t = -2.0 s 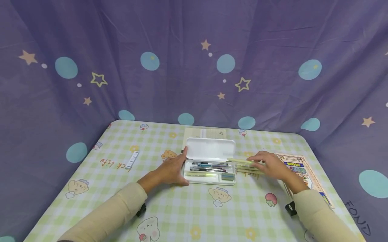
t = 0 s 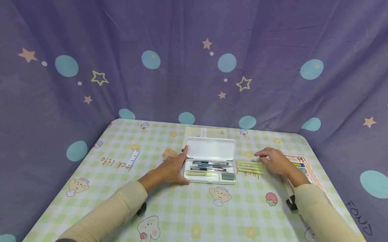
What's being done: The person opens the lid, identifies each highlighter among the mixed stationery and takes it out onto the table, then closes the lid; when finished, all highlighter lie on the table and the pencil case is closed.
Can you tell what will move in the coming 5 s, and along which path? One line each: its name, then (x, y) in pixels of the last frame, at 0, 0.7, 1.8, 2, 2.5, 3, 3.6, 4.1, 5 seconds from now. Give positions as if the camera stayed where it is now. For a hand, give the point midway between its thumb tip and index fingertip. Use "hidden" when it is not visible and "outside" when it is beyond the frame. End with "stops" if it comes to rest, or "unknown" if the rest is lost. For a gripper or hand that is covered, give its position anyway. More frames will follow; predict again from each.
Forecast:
pale yellow highlighter: (201, 173) (201, 173) (201, 173) (201, 173) (201, 174) (200, 174) (201, 175) (201, 176) (211, 168)
right hand: (252, 157) (232, 160) (208, 173) (207, 175) (207, 176) (207, 176) (209, 178) (209, 176) (218, 169)

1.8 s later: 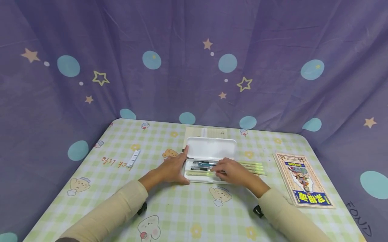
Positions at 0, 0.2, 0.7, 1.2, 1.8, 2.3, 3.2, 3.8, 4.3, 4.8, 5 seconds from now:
pale yellow highlighter: (201, 173) (201, 173) (201, 173) (201, 174) (201, 175) (201, 176) (212, 168) (225, 166) (239, 166) (250, 171) (252, 172)
right hand: (209, 173) (208, 175) (207, 176) (207, 176) (209, 178) (210, 176) (218, 169) (232, 168) (246, 170) (257, 175) (260, 176)

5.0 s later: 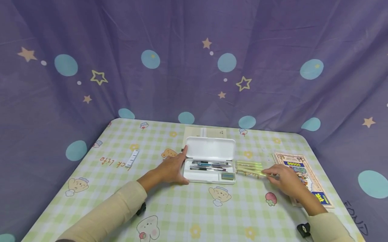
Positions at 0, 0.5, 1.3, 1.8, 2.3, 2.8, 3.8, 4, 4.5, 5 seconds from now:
right hand: (259, 176) (260, 176) (260, 173) (250, 158) (236, 145) (229, 142) (229, 144) (230, 145) (229, 156) (227, 173)

